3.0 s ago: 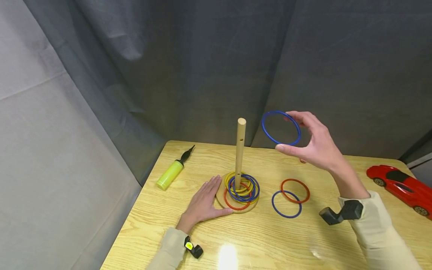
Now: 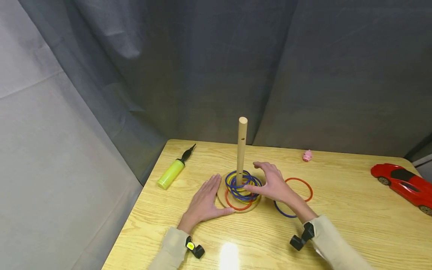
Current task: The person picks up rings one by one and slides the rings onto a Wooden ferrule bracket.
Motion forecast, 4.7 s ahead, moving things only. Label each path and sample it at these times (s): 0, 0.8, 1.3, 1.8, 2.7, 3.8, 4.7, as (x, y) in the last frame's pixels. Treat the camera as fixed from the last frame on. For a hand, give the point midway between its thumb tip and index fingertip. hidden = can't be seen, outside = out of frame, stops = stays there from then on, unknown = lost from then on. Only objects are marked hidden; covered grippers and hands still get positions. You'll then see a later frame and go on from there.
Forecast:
red plastic ring: (298, 191) (298, 191) (298, 191) (298, 190) (298, 191) (301, 187) (290, 145)
right hand: (254, 174) (307, 182) (304, 186) (302, 188) (301, 188) (305, 185) (291, 146)

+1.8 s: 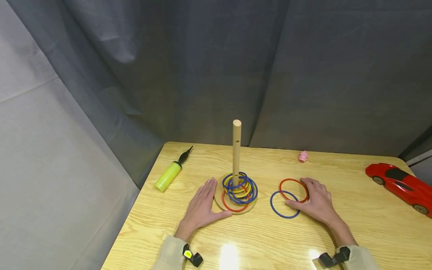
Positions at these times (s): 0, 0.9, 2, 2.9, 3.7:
red plastic ring: (294, 191) (293, 191) (296, 187) (284, 147) (251, 129)
right hand: (298, 188) (297, 189) (300, 185) (285, 147) (256, 130)

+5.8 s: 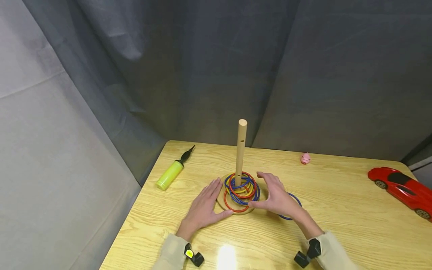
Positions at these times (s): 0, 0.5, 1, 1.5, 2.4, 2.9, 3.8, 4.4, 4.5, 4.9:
blue plastic ring: (287, 206) (287, 206) (287, 206) (286, 204) (285, 204) (283, 202) (289, 170) (281, 156) (281, 152) (276, 136)
right hand: (258, 186) (271, 194) (287, 199) (289, 201) (287, 202) (285, 200) (289, 170) (283, 155) (282, 151) (278, 137)

